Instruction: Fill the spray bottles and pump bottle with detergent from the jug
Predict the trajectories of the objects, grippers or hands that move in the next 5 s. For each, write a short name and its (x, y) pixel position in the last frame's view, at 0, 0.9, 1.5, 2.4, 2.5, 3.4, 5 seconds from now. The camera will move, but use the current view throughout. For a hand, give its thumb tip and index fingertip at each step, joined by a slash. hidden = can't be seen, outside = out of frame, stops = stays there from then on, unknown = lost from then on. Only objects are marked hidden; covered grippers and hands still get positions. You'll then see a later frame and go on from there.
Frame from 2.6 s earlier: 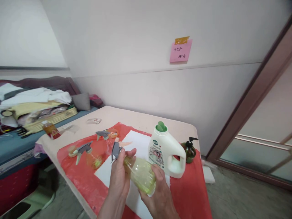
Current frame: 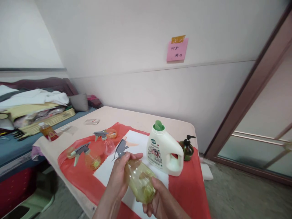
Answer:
yellow spray bottle with peach trigger: (138, 177) (139, 173) (139, 174) (137, 173) (136, 173) (137, 180) (117, 167)
white detergent jug with green spout: (164, 150) (164, 150) (164, 150) (164, 150) (164, 150) (164, 150) (147, 150)
left hand: (130, 152)/(133, 158) (124, 150)/(130, 154) (123, 149)/(130, 154) (125, 151)/(128, 158) (127, 151)/(130, 158) (130, 152)/(130, 161) (117, 153)/(114, 152)
right hand: (151, 173)/(137, 177) (146, 188)/(150, 165) (145, 192)/(150, 165) (136, 191)/(147, 164) (138, 197)/(148, 162) (150, 189)/(141, 176) (154, 154)/(155, 148)

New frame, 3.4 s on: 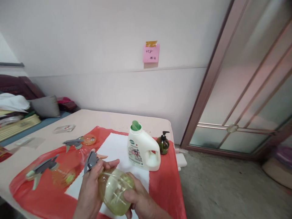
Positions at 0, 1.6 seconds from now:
yellow spray bottle with peach trigger: (112, 187) (90, 178)
white detergent jug with green spout: (142, 148) (126, 152)
left hand: (104, 158)/(106, 168) (90, 162)/(86, 162)
right hand: (124, 194)/(118, 182) (132, 156)/(134, 149)

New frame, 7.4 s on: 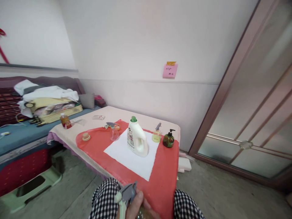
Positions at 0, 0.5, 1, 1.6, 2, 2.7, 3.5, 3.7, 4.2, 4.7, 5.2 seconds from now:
white detergent jug with green spout: (136, 138) (136, 138) (136, 138) (136, 138) (142, 135) (168, 157) (163, 156) (163, 156) (163, 154) stops
gray spray head with pale green trigger and tube: hidden (94, 159) (105, 157) (114, 156) stops

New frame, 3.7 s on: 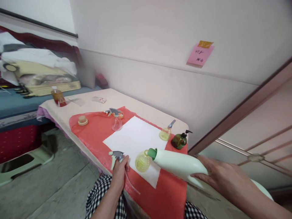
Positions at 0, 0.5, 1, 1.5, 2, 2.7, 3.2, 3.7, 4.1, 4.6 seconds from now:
white detergent jug with green spout: (182, 167) (183, 165) (184, 164) (184, 163) (185, 163) (184, 161) stops
right hand: (194, 170)/(198, 165) (198, 169)/(199, 166) (200, 168)/(201, 166) (199, 167)/(199, 164) (197, 166)/(200, 163) (196, 165)/(200, 162) (195, 165)/(201, 162) (196, 165)/(201, 162) (196, 163)/(199, 161) (197, 162)/(198, 161)

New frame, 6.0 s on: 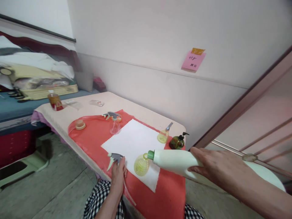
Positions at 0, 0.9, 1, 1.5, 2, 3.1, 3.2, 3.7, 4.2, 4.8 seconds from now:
right hand: (194, 165)/(198, 162) (194, 164)/(198, 162) (195, 165)/(198, 162) (196, 164)/(199, 162) (195, 164)/(199, 162) (197, 163)/(200, 162) (197, 163)/(200, 162) (200, 161)/(199, 161) (200, 162)/(200, 162) (196, 164)/(199, 161)

